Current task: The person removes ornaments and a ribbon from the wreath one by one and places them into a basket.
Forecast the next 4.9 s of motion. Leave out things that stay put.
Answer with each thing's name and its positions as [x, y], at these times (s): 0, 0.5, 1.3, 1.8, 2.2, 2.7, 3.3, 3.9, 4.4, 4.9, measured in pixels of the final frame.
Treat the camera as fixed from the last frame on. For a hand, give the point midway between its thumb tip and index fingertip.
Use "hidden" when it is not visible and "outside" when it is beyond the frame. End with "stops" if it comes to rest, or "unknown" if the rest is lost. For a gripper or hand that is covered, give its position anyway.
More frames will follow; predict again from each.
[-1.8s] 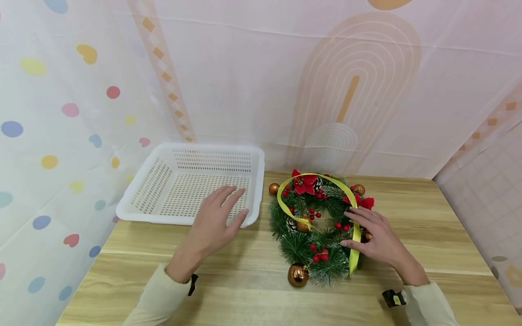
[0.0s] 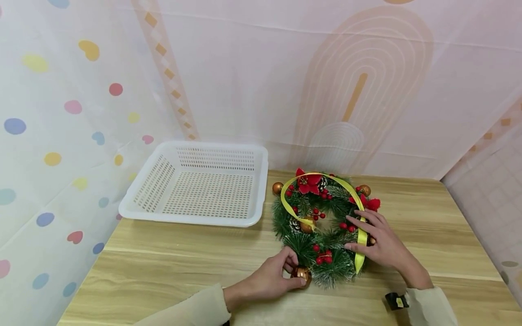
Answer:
shiny copper ball ornament: [302, 277] [298, 273] [292, 264] [289, 262] [289, 257] [290, 255] [295, 259] [306, 270] [311, 258] [304, 258]
left hand: [289, 272] [286, 267] [289, 260] [292, 261] [295, 259] [295, 257] [299, 262] [310, 269] [317, 257] [307, 261]

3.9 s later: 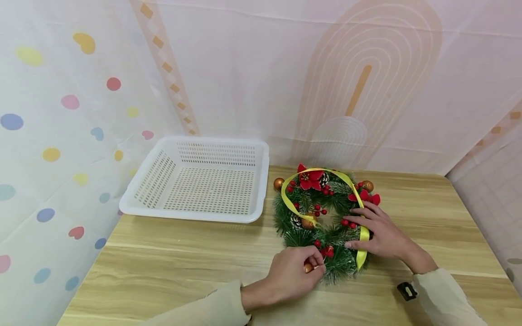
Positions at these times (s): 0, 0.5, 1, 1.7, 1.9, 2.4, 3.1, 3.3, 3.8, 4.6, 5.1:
shiny copper ball ornament: [308, 267] [313, 255] [306, 255] [306, 253] [312, 252] [328, 256] [287, 225] [264, 213] [227, 190] [200, 183] [225, 186]
left hand: [311, 266] [319, 254] [308, 258] [308, 255] [314, 254] [330, 257] [296, 224] [274, 211] [240, 187] [209, 176] [222, 181]

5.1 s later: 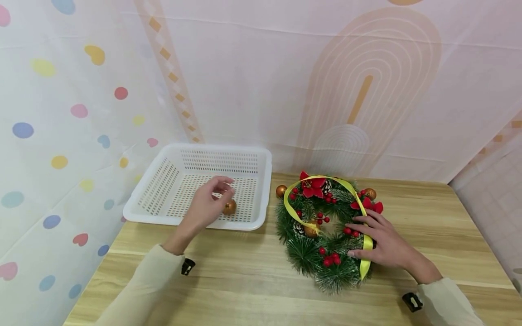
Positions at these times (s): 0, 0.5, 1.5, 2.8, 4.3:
textured gold ball ornament: [310, 230] [310, 230] [310, 230] [308, 222] [318, 211]
left hand: [225, 187] [260, 204] [261, 205] [302, 221] [311, 210]
right hand: [334, 238] [334, 238] [308, 242] [311, 237] [307, 244]

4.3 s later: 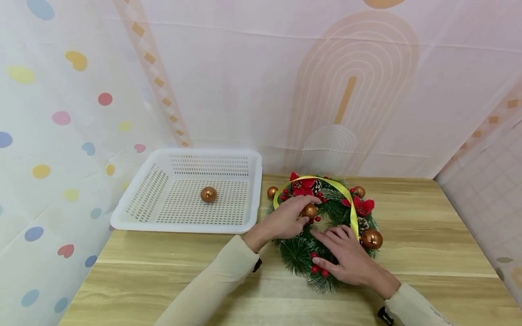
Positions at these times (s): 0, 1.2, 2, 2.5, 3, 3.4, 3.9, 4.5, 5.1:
textured gold ball ornament: [309, 211] [304, 207] [275, 194] [252, 189] [232, 190] [221, 191] [216, 194] stops
left hand: [302, 210] [297, 207] [269, 195] [247, 190] [228, 190] [218, 191] [213, 193] stops

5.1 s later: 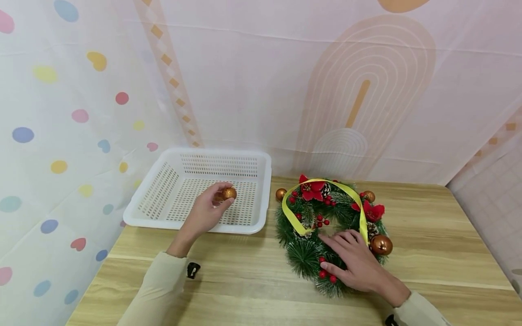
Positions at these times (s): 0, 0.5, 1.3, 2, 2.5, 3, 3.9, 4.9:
textured gold ball ornament: [229, 194] [211, 221] stops
small copper ball ornament: [281, 194] [281, 194] [281, 194] [281, 194] [281, 194] [281, 194] [279, 220] [284, 229]
green Christmas wreath: [330, 234] [330, 234] [330, 234] [330, 234] [332, 233] [332, 232] [340, 232] [345, 233]
left hand: [222, 193] [223, 191] [262, 198] stops
right hand: [306, 247] [307, 248] [308, 250] [313, 227] [288, 205] [287, 210] [298, 227] [306, 229]

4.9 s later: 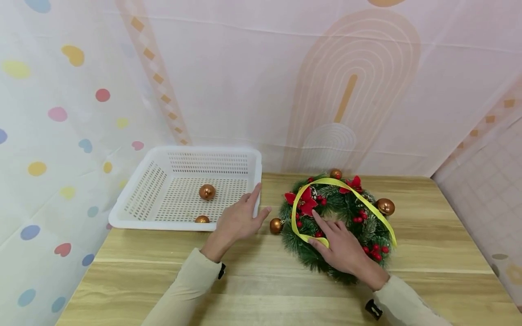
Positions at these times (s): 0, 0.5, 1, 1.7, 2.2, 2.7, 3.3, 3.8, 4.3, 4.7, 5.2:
small copper ball ornament: [277, 225] [275, 234] [277, 234] [276, 233] [276, 234] [281, 231] [286, 218] [286, 212] [285, 220] stops
left hand: [253, 195] [257, 202] [276, 227] [270, 223] [272, 226] [277, 221] [281, 212] [279, 208] [278, 218] stops

